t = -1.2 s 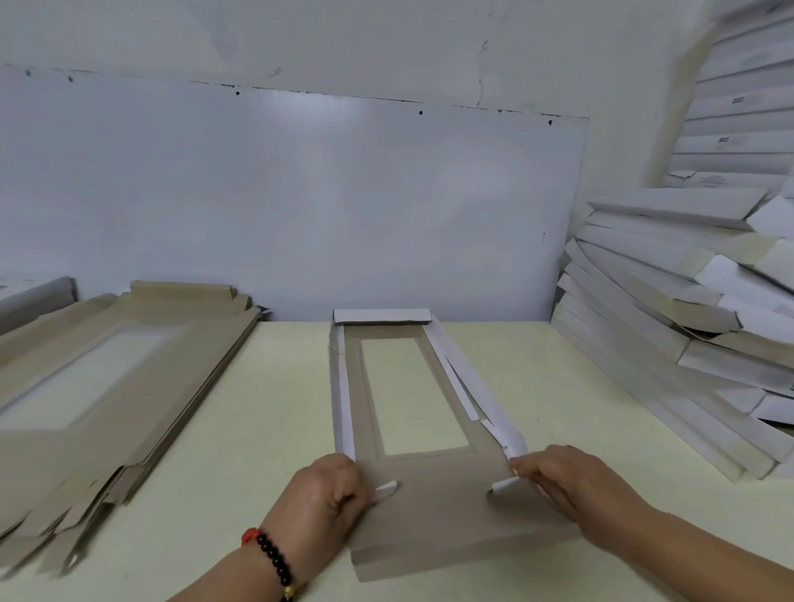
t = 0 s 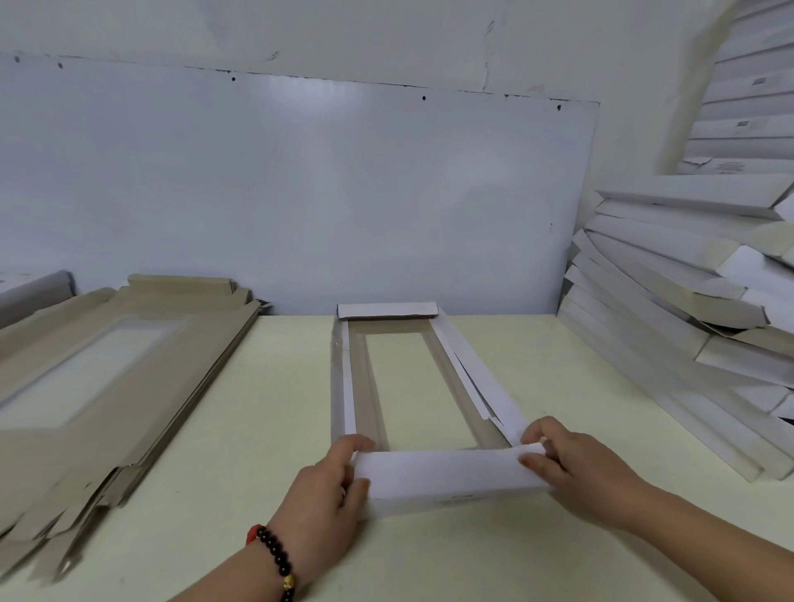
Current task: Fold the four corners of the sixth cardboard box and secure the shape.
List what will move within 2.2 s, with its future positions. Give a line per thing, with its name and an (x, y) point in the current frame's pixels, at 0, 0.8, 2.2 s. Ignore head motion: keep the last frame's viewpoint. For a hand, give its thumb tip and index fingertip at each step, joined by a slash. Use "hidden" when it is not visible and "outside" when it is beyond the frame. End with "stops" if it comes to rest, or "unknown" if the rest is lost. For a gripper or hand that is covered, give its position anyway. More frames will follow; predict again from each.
left hand: (363, 474)/(377, 451) (401, 488)/(410, 480) (390, 440)/(338, 409)
right hand: (522, 452)/(531, 451) (421, 503)/(439, 508) (518, 484)/(538, 484)

